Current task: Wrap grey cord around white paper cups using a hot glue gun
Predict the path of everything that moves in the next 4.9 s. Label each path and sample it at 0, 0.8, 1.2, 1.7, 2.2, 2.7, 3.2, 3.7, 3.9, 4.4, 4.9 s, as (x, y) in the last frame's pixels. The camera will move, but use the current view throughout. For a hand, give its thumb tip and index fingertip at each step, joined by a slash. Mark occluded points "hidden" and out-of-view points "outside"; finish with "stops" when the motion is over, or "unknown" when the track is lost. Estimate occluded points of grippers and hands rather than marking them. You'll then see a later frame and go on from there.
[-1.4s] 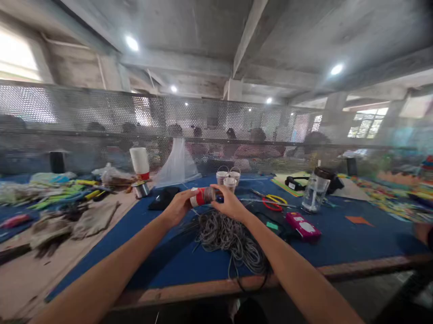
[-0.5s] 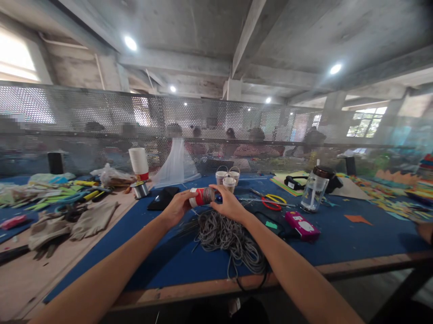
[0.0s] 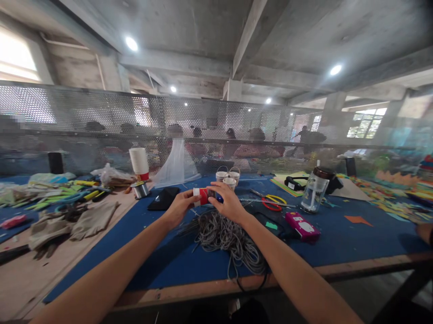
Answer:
red and white paper cup partly wrapped in grey cord: (204, 196) (201, 195) (201, 193) (201, 192) (198, 190) stops
blue hot glue gun with long glue stick: (219, 199) (219, 199) (227, 199) (228, 198) (227, 191) (227, 177) (225, 174) (224, 176) (223, 177) (220, 184) (217, 190)
left hand: (203, 196)/(205, 192) (200, 194)/(202, 191) (200, 194)/(200, 191) (200, 194)/(201, 189) (196, 190)/(197, 186) (197, 191)/(197, 187) (195, 187)/(197, 187) (198, 192)/(198, 187) stops
right hand: (211, 199)/(208, 188) (226, 189)/(221, 187) (230, 200)/(236, 198) (230, 201)/(237, 204) (229, 191)/(229, 196) (226, 185)/(226, 183) (223, 184)/(225, 182) (221, 186)/(221, 185) (219, 186)/(219, 184) (216, 190)/(216, 192) (212, 195)/(216, 192)

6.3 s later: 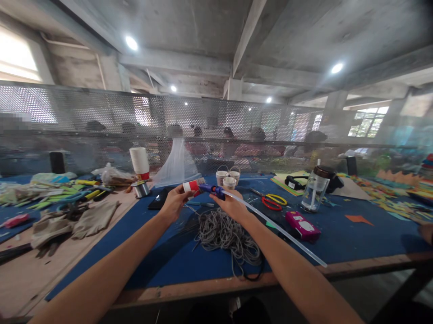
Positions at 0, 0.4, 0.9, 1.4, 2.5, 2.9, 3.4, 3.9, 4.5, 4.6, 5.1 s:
blue hot glue gun with long glue stick: (214, 191) (215, 191) (214, 191) (214, 191) (213, 192) (213, 192) (218, 183) (223, 188) (227, 193) stops

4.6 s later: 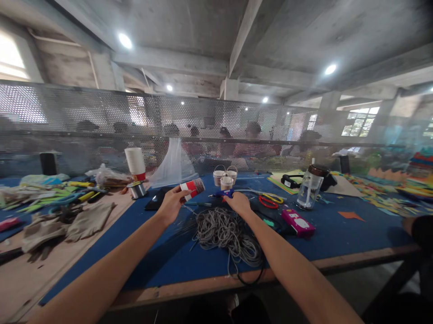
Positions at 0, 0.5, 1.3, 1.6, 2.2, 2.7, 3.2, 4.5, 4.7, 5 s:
red and white paper cup partly wrapped in grey cord: (192, 188) (197, 192) (202, 195) (203, 196) (206, 199) (206, 199) (205, 200) (208, 202) (208, 203) (205, 200)
left hand: (192, 192)/(191, 187) (197, 194)/(197, 189) (204, 198)/(204, 191) (204, 199)/(205, 193) (206, 200)/(208, 195) (205, 201)/(208, 196) (204, 202)/(208, 197) (205, 205)/(210, 199) (206, 207)/(211, 200) (203, 200)/(207, 196)
right hand: (225, 196)/(231, 200) (227, 197)/(232, 197) (204, 201)/(203, 197) (206, 198)/(205, 197) (209, 193)/(209, 192) (210, 192)/(210, 192) (210, 192)/(210, 192) (213, 191)/(213, 192) (216, 187)/(215, 191) (213, 187)/(211, 190)

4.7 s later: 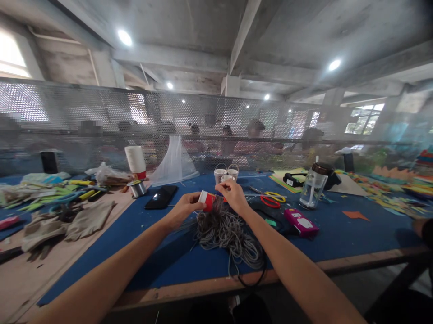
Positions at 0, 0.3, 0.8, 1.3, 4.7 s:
red and white paper cup partly wrapped in grey cord: (209, 202) (206, 199) (206, 200) (207, 201) (199, 201)
left hand: (206, 206)/(212, 199) (204, 199)/(207, 195) (204, 201)/(209, 196) (206, 202)/(210, 198) (197, 191)/(198, 195)
right hand: (217, 186)/(216, 190) (214, 186)/(212, 188) (210, 194)/(210, 189) (211, 195)/(211, 194) (227, 179)/(232, 174)

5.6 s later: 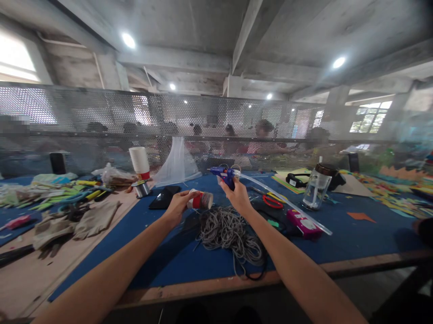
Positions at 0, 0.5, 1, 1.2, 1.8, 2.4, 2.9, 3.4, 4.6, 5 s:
red and white paper cup partly wrapped in grey cord: (201, 200) (200, 195) (200, 193) (199, 194) (198, 193) stops
blue hot glue gun with long glue stick: (225, 176) (223, 178) (222, 182) (222, 182) (219, 187) stops
left hand: (199, 193)/(201, 194) (200, 192)/(199, 191) (198, 192)/(199, 189) stops
right hand: (223, 183)/(224, 179) (219, 185)/(220, 184) (218, 188)/(220, 187) (218, 188)/(220, 186) (216, 192)/(216, 189) stops

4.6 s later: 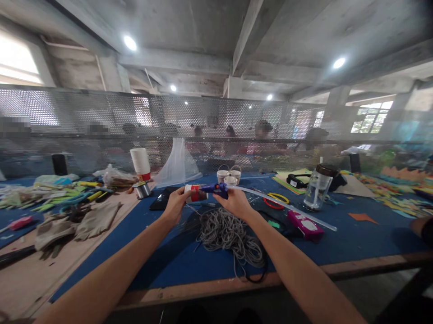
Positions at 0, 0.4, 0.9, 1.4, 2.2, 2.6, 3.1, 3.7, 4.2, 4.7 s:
red and white paper cup partly wrapped in grey cord: (196, 193) (196, 192) (197, 193) (197, 193) (197, 194) (199, 194) (207, 199) (209, 202) stops
blue hot glue gun with long glue stick: (217, 190) (218, 189) (219, 189) (224, 181) (227, 194) (227, 195) (225, 196) (222, 196) stops
left hand: (197, 190)/(198, 189) (198, 191)/(198, 189) (198, 191)/(198, 190) (196, 190)/(196, 190) (197, 190)/(197, 191) (197, 191)/(198, 191) (204, 198)/(208, 196) (208, 203)/(213, 200) stops
right hand: (215, 195)/(219, 192) (215, 195)/(219, 192) (216, 194)/(219, 192) (221, 187)/(223, 193) (227, 193)/(234, 204) (228, 196)/(234, 197) (217, 189)/(217, 191) (212, 197)/(213, 197) (215, 195)/(215, 196) (212, 198)/(214, 199)

